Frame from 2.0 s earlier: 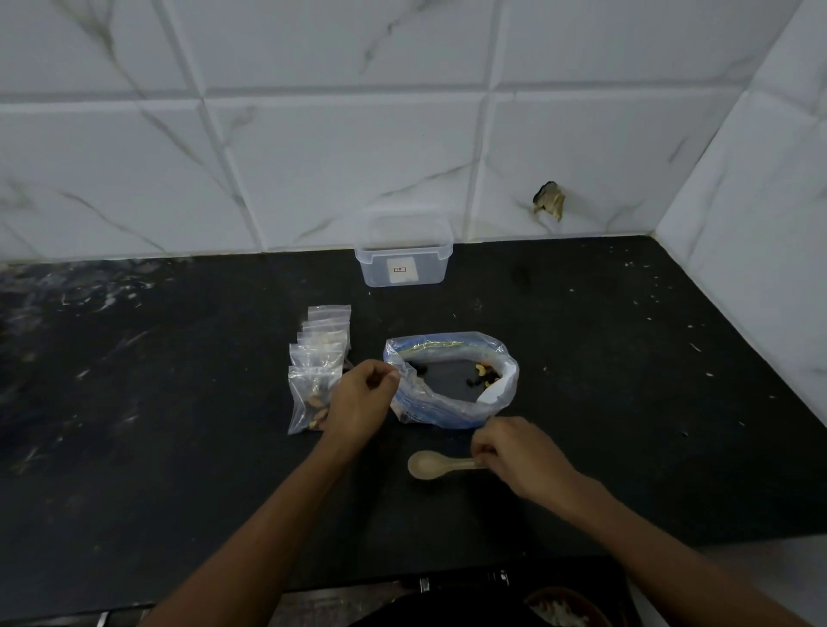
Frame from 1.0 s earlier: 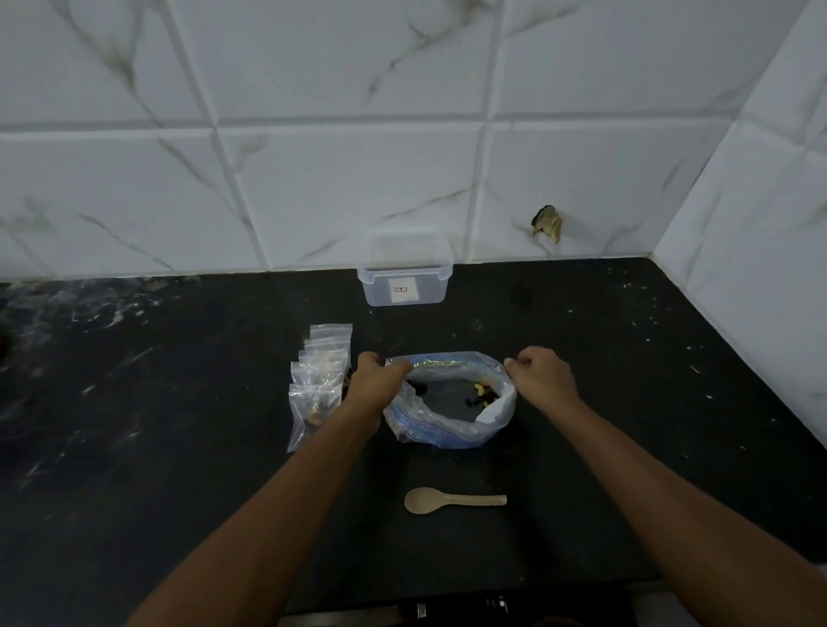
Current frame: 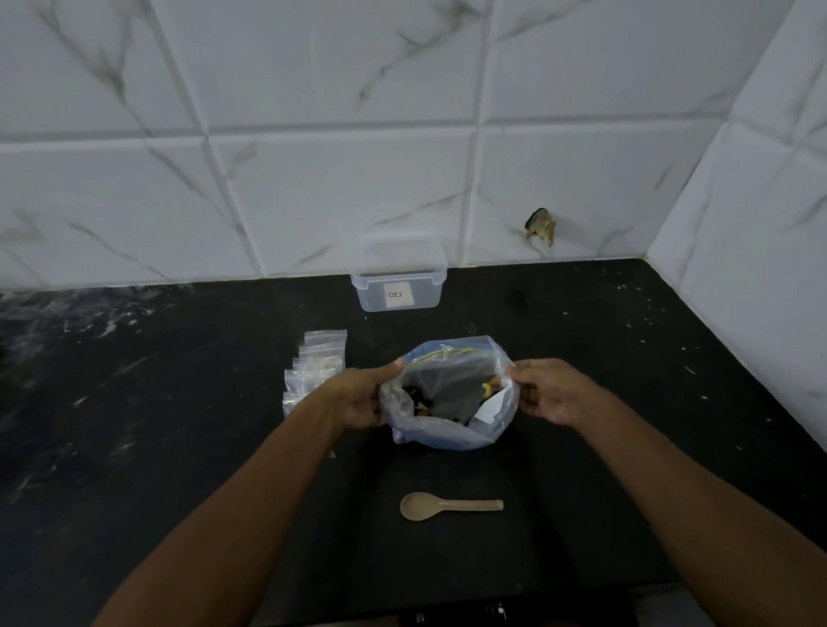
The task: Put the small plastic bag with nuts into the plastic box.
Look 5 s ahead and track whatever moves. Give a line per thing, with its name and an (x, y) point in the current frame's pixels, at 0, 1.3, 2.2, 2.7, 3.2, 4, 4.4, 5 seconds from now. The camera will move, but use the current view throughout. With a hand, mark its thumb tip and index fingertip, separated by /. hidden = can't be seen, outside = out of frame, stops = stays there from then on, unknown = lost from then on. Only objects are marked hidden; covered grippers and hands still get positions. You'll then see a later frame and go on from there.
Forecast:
large blue-zip bag with nuts: (448, 394) (445, 381) (445, 363) (449, 359) (451, 368) (448, 361) (448, 357) (455, 353)
left hand: (407, 369)/(403, 381) (385, 355)/(387, 359) (389, 363)/(390, 350) (385, 351)/(378, 351) (393, 345)/(400, 347) (377, 346)/(383, 344) (406, 348)/(407, 344) (377, 321)/(390, 317)
right hand: (504, 377)/(499, 375) (510, 338)/(501, 353) (507, 344)/(512, 343) (517, 339)/(519, 337) (495, 344)/(492, 347) (512, 329)/(515, 328) (495, 328)/(497, 322) (526, 317)/(526, 312)

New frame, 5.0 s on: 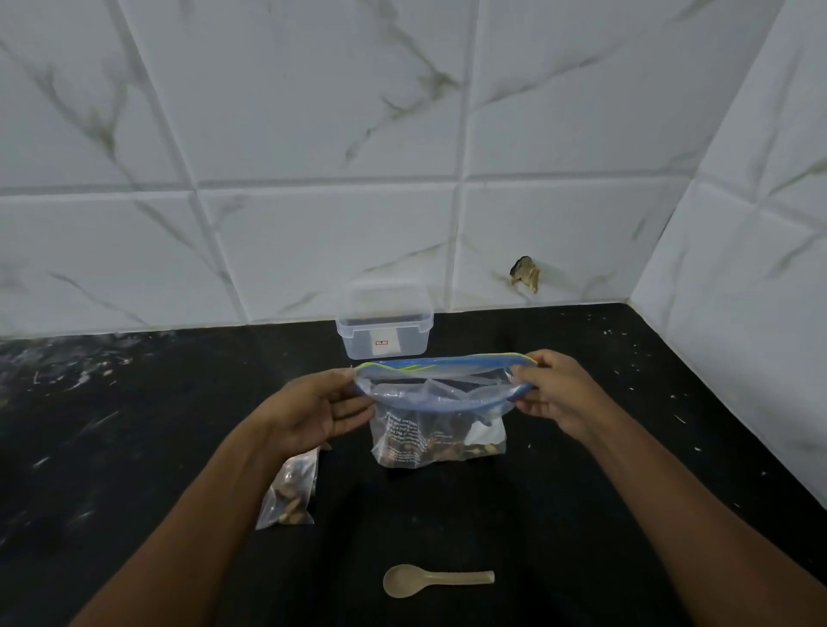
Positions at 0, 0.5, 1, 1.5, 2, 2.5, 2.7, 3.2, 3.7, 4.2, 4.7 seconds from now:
large blue-zip bag with nuts: (441, 410) (437, 419) (437, 423) (439, 423) (440, 422) (435, 419) (430, 413) (441, 389) (441, 410) (437, 399) (444, 399)
left hand: (359, 378)/(373, 372) (352, 397)/(353, 387) (365, 377)/(374, 381) (362, 379)/(360, 375) (360, 369)/(355, 368) (347, 378)/(355, 373) (338, 364)/(353, 359) (346, 337)/(355, 341) (378, 354)/(384, 349) (384, 437)/(386, 439) (365, 421)/(358, 390)
right hand: (512, 371)/(512, 366) (510, 358)/(501, 362) (505, 393)/(501, 389) (493, 377)/(485, 367) (504, 372)/(496, 388) (539, 371)/(526, 370) (527, 363)/(523, 364) (536, 330)/(532, 333) (390, 362)/(393, 350) (385, 336)/(396, 342) (553, 276)/(547, 267)

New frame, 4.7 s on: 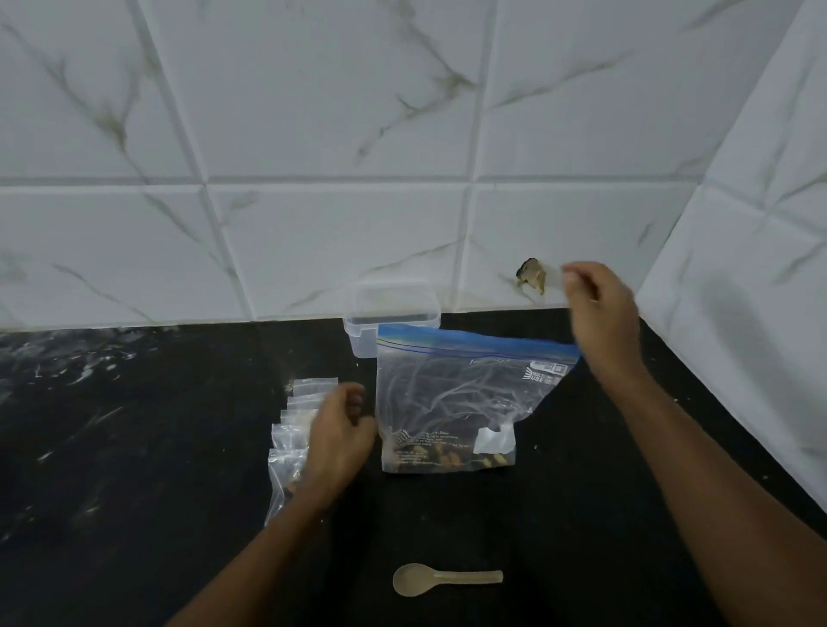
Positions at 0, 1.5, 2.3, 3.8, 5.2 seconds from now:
left hand: (376, 420)/(369, 389) (501, 340)/(499, 314) (391, 317)/(392, 320) (396, 314)/(394, 316) (373, 345)/(373, 347)
right hand: (568, 279)/(561, 270) (535, 352)/(538, 329) (554, 329)/(547, 327) (540, 330)/(537, 329) (541, 358)/(534, 347)

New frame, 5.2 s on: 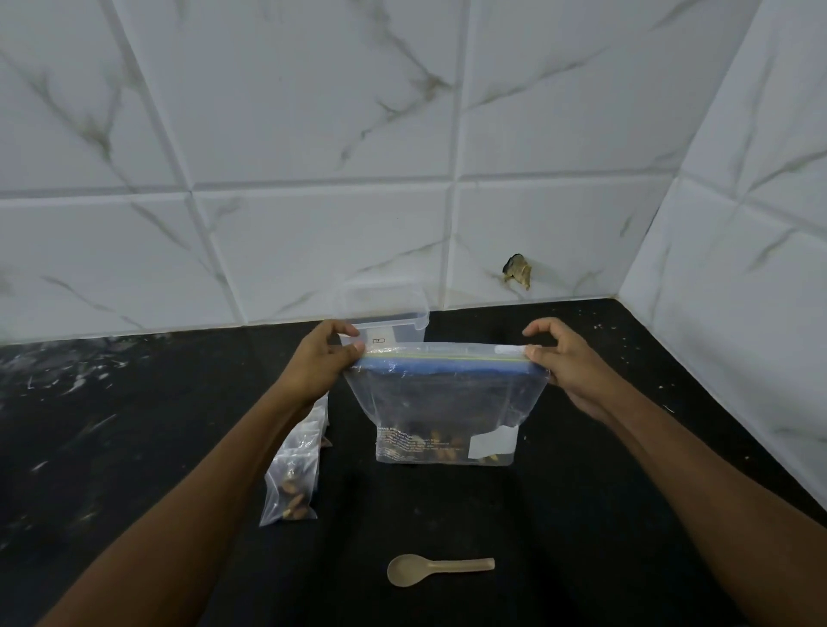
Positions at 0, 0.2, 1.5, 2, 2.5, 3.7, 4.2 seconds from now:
large blue-zip bag with nuts: (446, 405) (445, 406) (541, 391) (527, 385) stops
clear plastic box: (384, 317) (384, 317) (384, 317) (384, 317) (384, 317) (380, 368) (384, 383)
left hand: (360, 343)/(360, 344) (362, 350)/(367, 356) (459, 347)/(458, 356) (415, 330)/(417, 338) (317, 292)/(317, 311) (304, 351)/(345, 363) (314, 365)/(352, 378)
right hand: (525, 349)/(517, 339) (519, 359)/(506, 354) (624, 369)/(616, 365) (553, 295)/(551, 291) (429, 264)/(431, 287) (427, 337)/(426, 359) (420, 357)/(442, 368)

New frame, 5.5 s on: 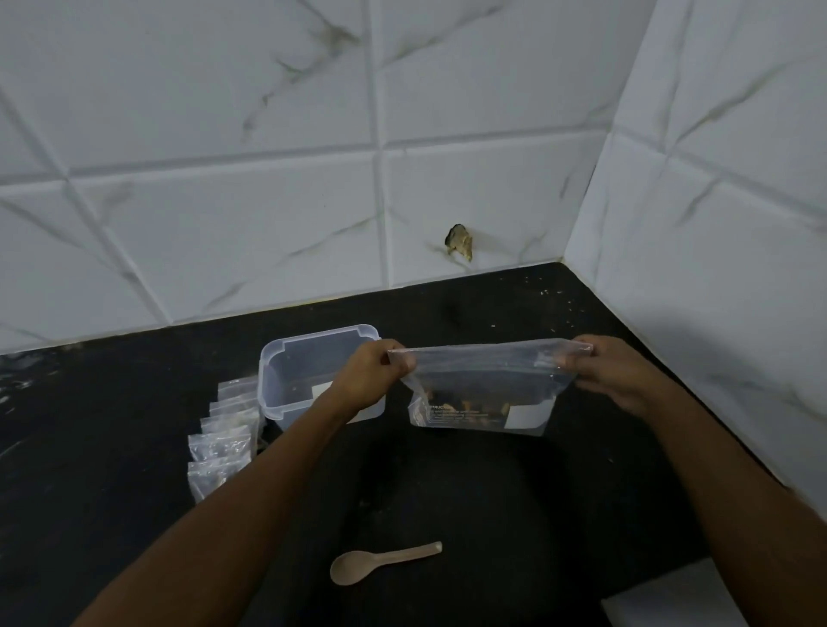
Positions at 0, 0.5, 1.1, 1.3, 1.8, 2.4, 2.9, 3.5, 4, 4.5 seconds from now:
large blue-zip bag with nuts: (485, 387) (490, 382) (345, 293) (306, 316) (314, 345) (313, 344) (320, 343) (323, 361) stops
left hand: (410, 358)/(412, 368) (409, 345)/(410, 344) (244, 257)/(250, 269) (217, 297)/(222, 309) (269, 347)/(255, 340) (260, 335)/(252, 332) (260, 322)/(260, 331) (300, 349)/(285, 327) (297, 375)/(301, 345) (293, 361)/(293, 351)
right hand: (557, 364)/(553, 360) (557, 362)/(549, 354) (429, 264)/(423, 253) (387, 289)/(380, 282) (378, 327)/(371, 325) (368, 321)/(371, 305) (385, 322)/(384, 310) (348, 327)/(368, 328) (364, 363)/(366, 341) (368, 357)/(368, 344)

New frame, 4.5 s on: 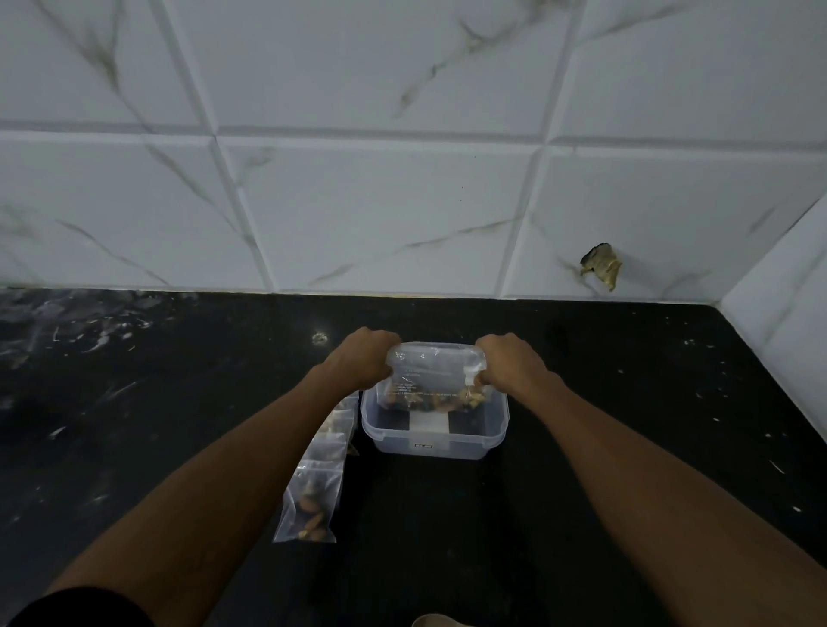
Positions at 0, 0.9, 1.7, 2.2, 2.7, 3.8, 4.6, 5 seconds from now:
large blue-zip bag with nuts: (434, 379) (384, 464) stops
small plastic bag with nuts: (309, 505) (309, 505) (301, 511) (310, 528) (462, 374) (459, 399) (468, 422) hidden
small plastic bag with nuts: (323, 451) (323, 451) (323, 451) (323, 451) (323, 451) (323, 451) (307, 474) (379, 407)
left hand: (396, 368)/(396, 355) (328, 365)/(311, 343) (279, 510)/(302, 514) (297, 536)/(316, 528) (442, 364)/(464, 374) (449, 368)/(458, 388) (287, 482)/(310, 480) (347, 416)/(369, 388)
right hand: (475, 381)/(477, 365) (481, 357)/(494, 320) (301, 517)/(315, 521) (309, 519)/(322, 502) (468, 369)/(457, 371) (473, 380)/(482, 388) (310, 509)/(307, 502) (366, 409)/(354, 415)

